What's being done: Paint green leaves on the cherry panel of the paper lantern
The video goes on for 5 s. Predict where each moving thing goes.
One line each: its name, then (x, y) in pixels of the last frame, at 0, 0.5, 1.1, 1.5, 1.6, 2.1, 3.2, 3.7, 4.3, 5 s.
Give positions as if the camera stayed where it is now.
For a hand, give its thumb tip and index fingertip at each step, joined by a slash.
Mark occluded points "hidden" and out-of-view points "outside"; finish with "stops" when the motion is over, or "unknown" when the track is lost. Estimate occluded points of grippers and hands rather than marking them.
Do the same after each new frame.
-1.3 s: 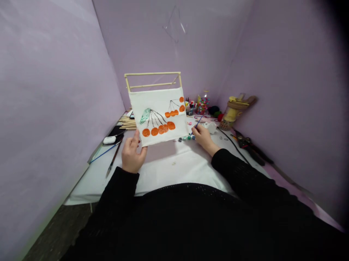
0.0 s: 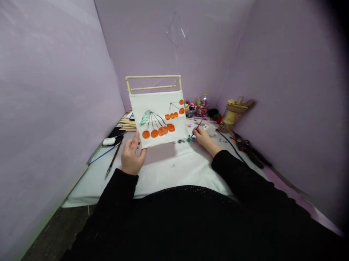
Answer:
thin blue paintbrush: (197, 128) (198, 128) (198, 129) (197, 130) (198, 130) (196, 130) (197, 131) (197, 131) (196, 131) (222, 119)
right hand: (193, 131)/(194, 133) (194, 131)/(193, 132) (191, 133)/(193, 133) (190, 133)/(194, 135) (191, 133)/(194, 134) (190, 133)/(192, 132) (190, 132)/(194, 134) (190, 132)/(193, 134) (189, 132)/(192, 135) (213, 116)/(214, 119)

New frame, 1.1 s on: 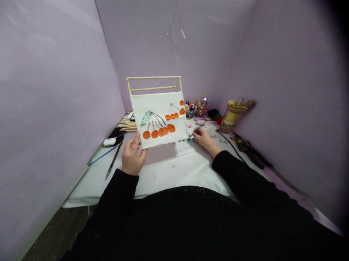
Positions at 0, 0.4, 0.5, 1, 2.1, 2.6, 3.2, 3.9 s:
thin blue paintbrush: (198, 129) (198, 131) (198, 131) (197, 130) (198, 131) (197, 131) (197, 131) (222, 119)
right hand: (192, 133)/(194, 133) (191, 133)/(195, 135) (191, 133)/(195, 135) (190, 133)/(192, 133) (191, 132)/(194, 135) (190, 132)/(193, 135) (190, 133)/(192, 135) (213, 117)/(214, 120)

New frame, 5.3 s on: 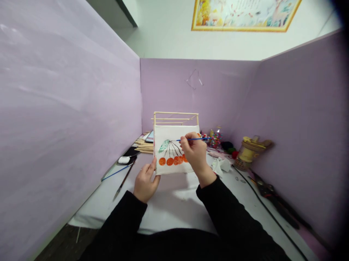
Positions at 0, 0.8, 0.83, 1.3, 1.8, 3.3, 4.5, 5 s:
right hand: (183, 138)/(184, 141) (181, 138)/(182, 142) (181, 138)/(182, 142) (183, 138)/(184, 142) (183, 138)/(184, 143) (184, 140)/(185, 142) (191, 139)/(191, 141) (185, 136)/(187, 139)

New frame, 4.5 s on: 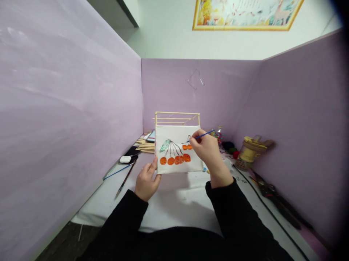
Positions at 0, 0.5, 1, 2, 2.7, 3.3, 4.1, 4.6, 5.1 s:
thin blue paintbrush: (198, 137) (192, 137) (191, 139) (192, 138) (198, 136) (192, 141) (191, 139) (194, 137) (198, 137)
right hand: (192, 139)/(192, 141) (186, 135)/(188, 139) (183, 136)/(184, 141) (186, 136)/(187, 143) (192, 136)/(194, 141) (183, 138)/(184, 143) (183, 137)/(184, 142) (186, 136)/(188, 142) (191, 136)/(194, 141)

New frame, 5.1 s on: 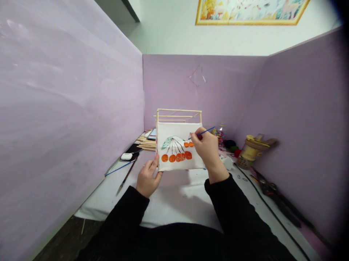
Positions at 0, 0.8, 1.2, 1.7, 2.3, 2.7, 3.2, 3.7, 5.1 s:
thin blue paintbrush: (200, 134) (195, 135) (194, 135) (196, 134) (200, 133) (224, 129) (247, 159) (232, 158) (205, 162)
left hand: (160, 170)/(159, 155) (160, 169)/(159, 155) (160, 169)/(159, 155) (161, 170)/(159, 155) (161, 169)/(159, 154) (160, 169)/(159, 154) (158, 167)/(155, 153) (158, 166)/(145, 150) (155, 161)/(164, 162)
right hand: (193, 133)/(195, 139) (186, 135)/(187, 138) (185, 136)/(186, 140) (188, 137)/(189, 139) (192, 135)/(193, 137) (212, 127)/(213, 129) (238, 151)/(234, 150) (231, 155)/(226, 154) (196, 161)/(198, 154)

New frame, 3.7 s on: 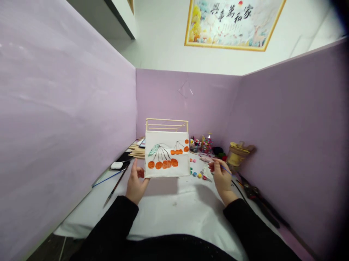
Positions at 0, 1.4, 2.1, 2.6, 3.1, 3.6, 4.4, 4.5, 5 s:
painted paper lantern with stick frame: (167, 149) (166, 147) (165, 148) (161, 153) (162, 150) (159, 151) (158, 139) stops
thin blue paintbrush: (217, 165) (194, 170) (200, 172) (198, 173) (194, 178) (189, 179) (218, 161) (219, 162) (207, 163)
left hand: (148, 175)/(135, 159) (145, 170)/(154, 170) (181, 179)/(183, 178) (183, 183)/(184, 178) (161, 179)/(154, 168) (156, 177)/(148, 166) (165, 158)/(165, 158) (160, 156)/(161, 158) (160, 156)/(159, 160)
right hand: (216, 163)/(212, 161) (185, 168)/(187, 162) (194, 168)/(192, 163) (192, 170)/(191, 164) (186, 176)/(186, 167) (182, 180)/(180, 166) (213, 158)/(207, 155) (213, 158)/(208, 159) (203, 165)/(203, 167)

